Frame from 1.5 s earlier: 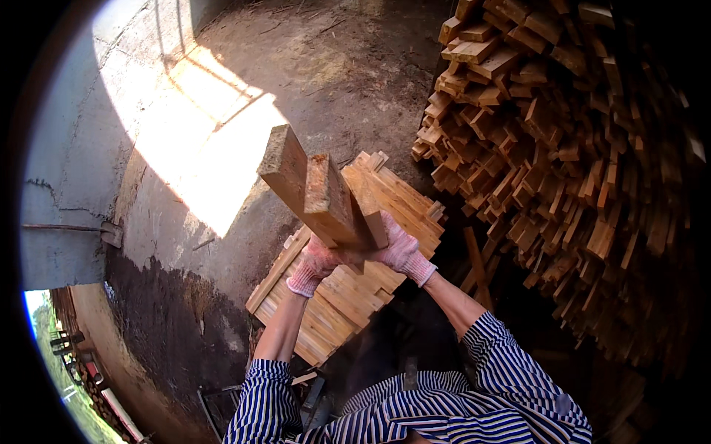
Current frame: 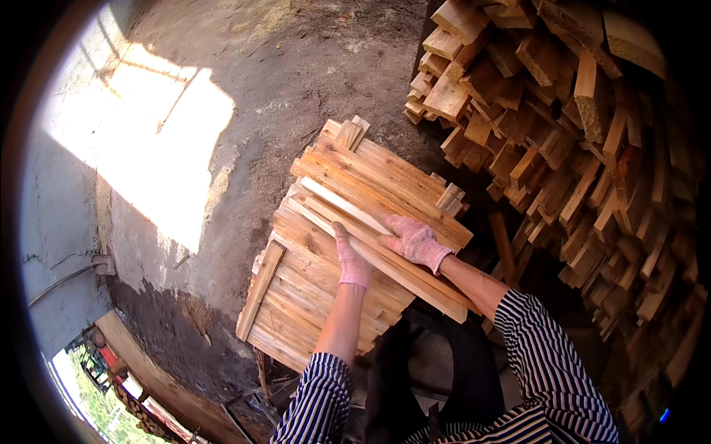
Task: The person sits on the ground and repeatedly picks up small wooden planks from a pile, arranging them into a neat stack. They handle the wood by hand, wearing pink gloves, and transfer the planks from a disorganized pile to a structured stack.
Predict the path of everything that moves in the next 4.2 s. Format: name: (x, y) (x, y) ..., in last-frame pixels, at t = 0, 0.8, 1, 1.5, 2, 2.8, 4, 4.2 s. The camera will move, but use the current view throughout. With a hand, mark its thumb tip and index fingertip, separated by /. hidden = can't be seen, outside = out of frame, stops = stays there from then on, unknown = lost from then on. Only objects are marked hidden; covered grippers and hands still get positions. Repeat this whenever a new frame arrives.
wide wooden plank: (361, 216) (367, 196) (402, 163) (406, 172) stops
pale narrow wooden plank: (378, 255) (366, 238) (350, 245) (370, 245) (441, 269) (466, 312) (391, 327) (336, 326)
orange-brown wooden plank: (503, 250) (503, 250) (503, 250) (503, 250) (503, 250) (505, 266) (500, 319) (434, 283)
left hand: (331, 225)/(357, 219) (321, 214)/(340, 206) (324, 219)/(336, 220) (370, 229)/(376, 230) (418, 192)/(412, 158) (473, 301)/(476, 300) (389, 300)/(399, 293) (333, 305)/(328, 294)
right hand: (380, 239)/(375, 211) (384, 220)/(374, 187) (396, 172)/(390, 151) (370, 272)/(380, 234) (433, 283)/(437, 283) (501, 277)/(517, 267) (488, 327)/(510, 316) (455, 327)/(462, 299)

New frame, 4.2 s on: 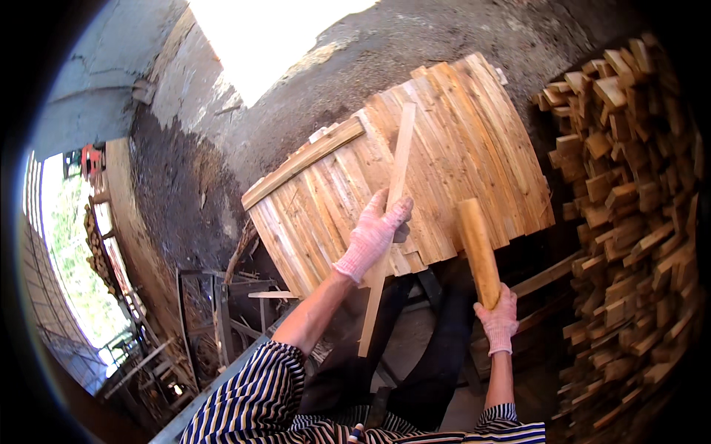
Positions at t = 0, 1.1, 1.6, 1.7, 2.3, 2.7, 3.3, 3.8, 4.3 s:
pale narrow wooden plank: (388, 228) (286, 167) (304, 155) (304, 156) (307, 157) (312, 146) hidden hidden (288, 172)
orange-brown wooden plank: (480, 255) (419, 186) (413, 120) (411, 118) (408, 116) (410, 107) stops
pair of wooden slats: (544, 277) (544, 277) (544, 277) (544, 277) (544, 277) (544, 277) (530, 299) (534, 318) (516, 316)
left hand: (409, 198)/(396, 191) (298, 173)/(299, 154) (298, 177)/(297, 154) (297, 180)/(296, 156) (300, 177)/(297, 152) (293, 176)/(289, 152) (436, 219)/(442, 186) (437, 232)/(444, 202) (507, 306)/(494, 282)
right hand: (478, 308)/(500, 285) (427, 193)/(406, 171) (412, 124)/(393, 116) (404, 123)/(391, 118) (393, 119)/(381, 114) (458, 246)/(488, 234) (510, 297)/(521, 306) (516, 321)/(531, 329) (496, 365)/(496, 340)

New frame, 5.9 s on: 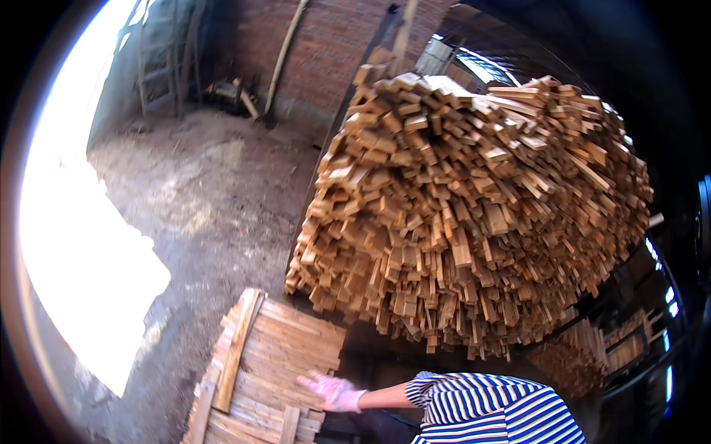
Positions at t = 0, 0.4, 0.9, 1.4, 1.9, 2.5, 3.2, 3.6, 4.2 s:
pair of wooden slats: (290, 426) hidden hidden hidden outside outside outside hidden hidden
pale wooden boards: hidden (465, 78) (462, 80) (491, 211) (332, 338) (332, 380) (328, 370) (307, 356) (307, 356)
left hand: outside (306, 430)/(286, 423) (292, 354)/(288, 359) (494, 193)/(509, 212) (416, 356)/(399, 339) outside outside (325, 423)/(314, 416) (407, 70)/(393, 54)
right hand: (319, 403)/(299, 378) (443, 165)/(444, 135) (465, 93)/(475, 91) (501, 321)/(517, 288) (379, 355)/(355, 308) (322, 393)/(311, 397) (322, 386)/(304, 386) (365, 357)/(363, 323) (430, 74)/(444, 61)

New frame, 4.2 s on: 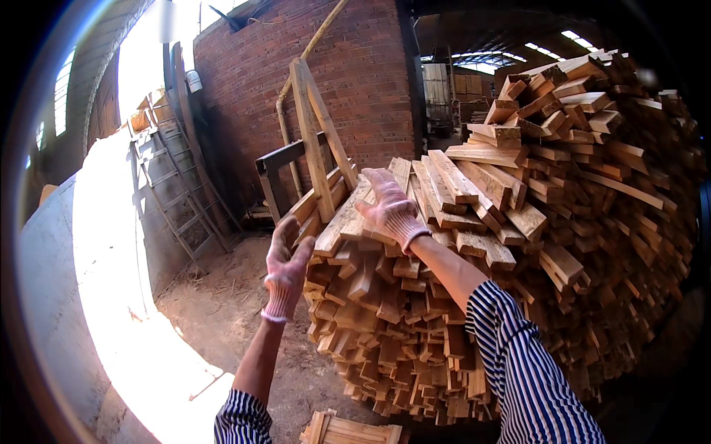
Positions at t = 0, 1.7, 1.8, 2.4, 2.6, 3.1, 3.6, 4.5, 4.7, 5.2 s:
bundle of wooden planks: (319, 139) (365, 142) (362, 147) (381, 188) (370, 188) (339, 232) (340, 335) outside outside outside
left hand: (315, 242)/(298, 221) (343, 130)/(339, 137) (352, 135)/(348, 142) (378, 176)/(379, 186) (368, 172)/(366, 177) (325, 224)/(327, 234) (332, 415)/(318, 372) outside outside outside
right hand: (361, 204)/(371, 168) (354, 166)/(378, 154) (355, 161)/(376, 152) (387, 220)/(395, 197) (387, 178)/(382, 188) (335, 260)/(368, 244) (356, 394)/(354, 367) outside outside outside

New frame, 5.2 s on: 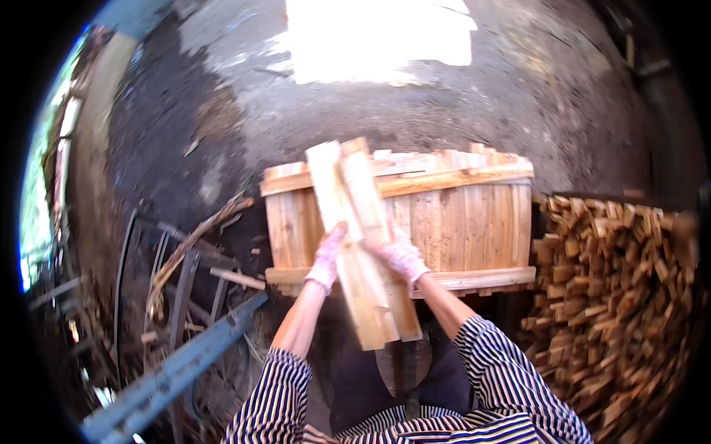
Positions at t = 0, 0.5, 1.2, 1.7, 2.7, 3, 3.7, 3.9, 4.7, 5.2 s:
bundle of wooden planks: (361, 244) (320, 224) hidden hidden hidden hidden hidden hidden (313, 239) (313, 239)
bundle of thick wooden planks: hidden hidden hidden hidden hidden hidden hidden hidden (665, 293) (455, 244)
left hand: (342, 225)/(345, 221) (315, 216)/(318, 222) (617, 167)/(603, 174) unknown
right hand: (362, 243)/(378, 216) (335, 279)/(350, 247) (610, 371)/(632, 356) unknown

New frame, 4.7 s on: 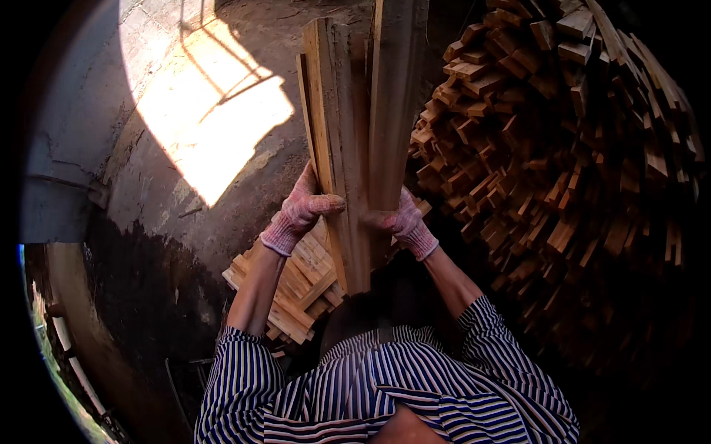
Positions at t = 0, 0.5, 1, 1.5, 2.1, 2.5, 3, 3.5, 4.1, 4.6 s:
bundle of thick wooden planks: (355, 161) (331, 231) (329, 195) (375, 204) hidden hidden hidden hidden hidden (386, 218)
left hand: (342, 206)/(330, 153) (323, 244)/(325, 234) (336, 224)/(328, 209) (366, 221)/(356, 216) (437, 234)/(439, 223) (556, 153)/(561, 120) unknown
right hand: (364, 221)/(366, 181) (344, 223)/(333, 216) (342, 216)/(350, 195) (389, 248)/(397, 228) (499, 318)/(517, 318) unknown

